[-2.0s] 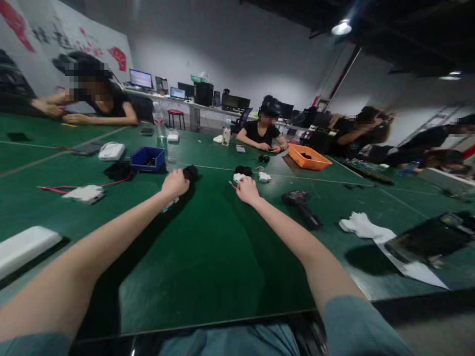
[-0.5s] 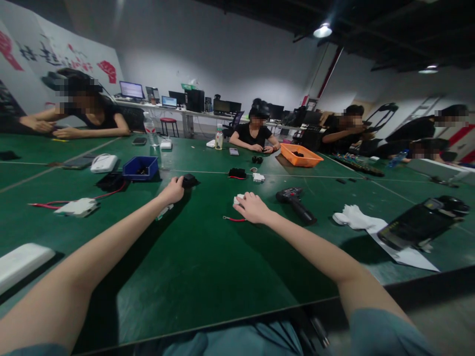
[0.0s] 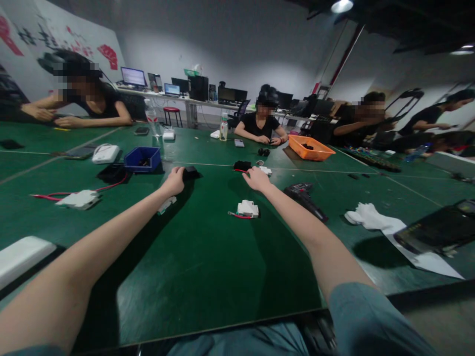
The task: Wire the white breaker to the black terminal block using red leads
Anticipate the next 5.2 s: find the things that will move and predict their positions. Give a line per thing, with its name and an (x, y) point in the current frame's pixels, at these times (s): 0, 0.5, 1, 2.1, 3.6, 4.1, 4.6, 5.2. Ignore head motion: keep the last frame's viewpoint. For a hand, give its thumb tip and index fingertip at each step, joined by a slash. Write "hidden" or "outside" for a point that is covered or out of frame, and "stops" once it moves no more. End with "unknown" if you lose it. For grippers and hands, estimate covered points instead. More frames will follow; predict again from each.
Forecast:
short red lead: (240, 171) (239, 170) (240, 168) (237, 215) (241, 226) stops
black terminal block: (243, 165) (243, 165) (243, 165) (243, 165) (235, 161) (236, 189) (248, 204) (251, 213)
black terminal block: (190, 173) (190, 173) (191, 174) (191, 179) (189, 181) (188, 179) (191, 183) (193, 188)
left hand: (182, 184)/(185, 168) (182, 185)/(184, 168) (186, 182)/(188, 169) (187, 180)/(187, 171) (192, 175)/(186, 177) (191, 175)/(185, 176) (186, 177)/(187, 176) (195, 178)/(192, 180)
right hand: (243, 174)/(248, 174) (245, 175)/(248, 173) (246, 173)/(248, 171) (253, 220)/(251, 222) (238, 161)/(237, 157) (242, 191)/(237, 184) (253, 207)/(249, 200) (255, 217)/(250, 204)

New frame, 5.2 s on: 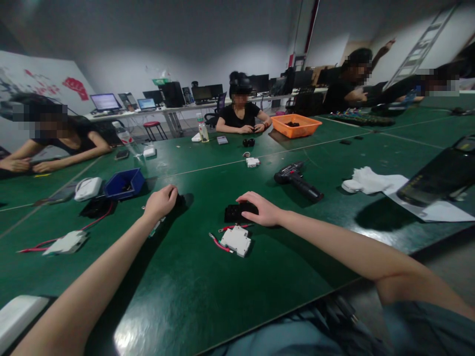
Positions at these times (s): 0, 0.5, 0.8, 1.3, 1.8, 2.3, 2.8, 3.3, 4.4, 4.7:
black terminal block: (179, 201) (179, 204) (178, 204) (176, 204) (166, 204) (166, 204) (166, 205) (197, 186) (228, 162) (228, 162)
white breaker with red leads attached: (157, 227) (157, 227) (157, 227) (157, 227) (153, 228) (158, 226) (157, 223) (195, 200) (230, 170) (230, 170)
left hand: (177, 190)/(177, 193) (178, 191)/(175, 197) (177, 190)/(174, 197) (177, 194)/(175, 193) (164, 232)/(166, 215) (160, 224)/(165, 216) (155, 215)/(151, 199) (195, 193)/(192, 182) (181, 183)/(171, 183) (208, 180)/(204, 174)

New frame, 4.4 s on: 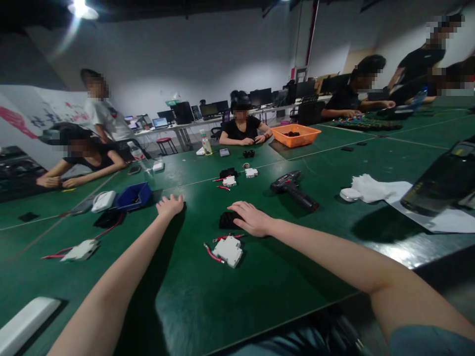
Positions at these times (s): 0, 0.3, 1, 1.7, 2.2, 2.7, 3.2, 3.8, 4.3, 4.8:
white circuit breaker: (229, 250) (229, 250) (229, 250) (229, 250) (229, 250) (229, 250) (229, 250) (229, 250) (228, 256) (226, 264)
short red lead: (213, 255) (213, 255) (213, 255) (213, 255) (213, 255) (213, 255) (213, 255) (209, 257) (195, 237) (194, 236)
short red lead: (229, 237) (229, 237) (229, 237) (229, 237) (229, 237) (229, 237) (226, 237) (235, 222) stops
black terminal block: (231, 220) (228, 221) (228, 220) (230, 216) (242, 204) (236, 212) stops
left hand: (182, 195)/(173, 195) (206, 192)/(204, 186) (207, 236)/(208, 220) (210, 261)/(219, 242) (210, 259)/(218, 242) (210, 255)/(220, 242) (210, 256)/(218, 241) (208, 254)/(202, 249) (193, 226)/(191, 232) (192, 226)/(191, 230)
right hand: (234, 221)/(227, 210) (234, 221)/(228, 211) (236, 227)/(227, 214) (242, 228)/(231, 216) (250, 197)/(247, 204) (246, 215)/(240, 204) (237, 237)/(235, 236) (238, 237)/(240, 225) (233, 275)/(224, 245) (233, 273)/(217, 254)

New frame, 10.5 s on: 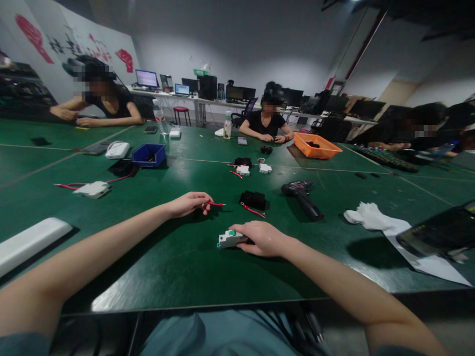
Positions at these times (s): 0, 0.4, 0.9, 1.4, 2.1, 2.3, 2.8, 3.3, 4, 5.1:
white circuit breaker: (232, 238) (231, 239) (232, 239) (232, 239) (246, 211) (244, 213) (242, 218) (241, 221) (235, 227) (231, 216)
short red lead: (215, 204) (215, 204) (214, 205) (212, 208) (221, 207) (222, 210) (220, 212) (221, 218) (218, 224) (214, 215)
left hand: (211, 200)/(212, 204) (210, 200)/(212, 204) (210, 202)/(211, 204) (211, 207)/(209, 206) (220, 209)/(221, 208) (220, 211)/(221, 210) (221, 214)/(220, 214) (221, 219)/(222, 219) (223, 229)/(226, 226) (216, 219)/(221, 215)
right hand: (240, 247)/(230, 232) (240, 247)/(229, 233) (240, 247)/(230, 233) (240, 247)/(230, 232) (250, 214)/(250, 207) (249, 216)/(248, 210) (247, 221)/(245, 212) (246, 226)/(243, 214) (240, 234)/(236, 220) (292, 199)/(301, 198)

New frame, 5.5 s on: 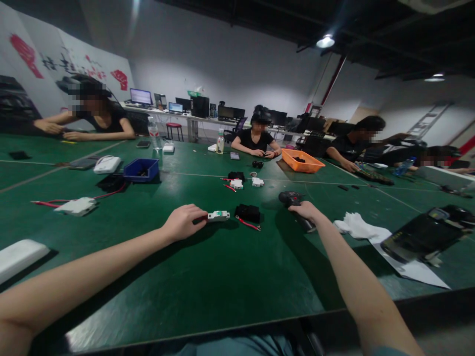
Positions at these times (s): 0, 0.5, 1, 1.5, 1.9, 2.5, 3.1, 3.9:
white circuit breaker: (218, 216) (214, 210) (213, 210) (214, 211) (215, 213) (216, 212) (224, 231) (226, 235)
short red lead: (203, 218) hidden hidden hidden hidden hidden (206, 228) (208, 232)
black cordless drill: (296, 206) (277, 211) (263, 234) (261, 237) (263, 238) (264, 238) (287, 204) (284, 209)
left hand: (206, 222)/(209, 218) (202, 215)/(204, 213) (202, 215)/(203, 214) (203, 216)/(203, 214) (204, 216)/(205, 214) (205, 216)/(205, 214) (212, 233)/(214, 230) (212, 237)/(217, 230)
right hand: (288, 209)/(292, 211) (274, 210)/(264, 210) (258, 241)/(245, 239) (253, 247)/(241, 244) (250, 244)/(250, 249) (251, 241)/(247, 245) (285, 211)/(292, 196) (281, 212)/(278, 204)

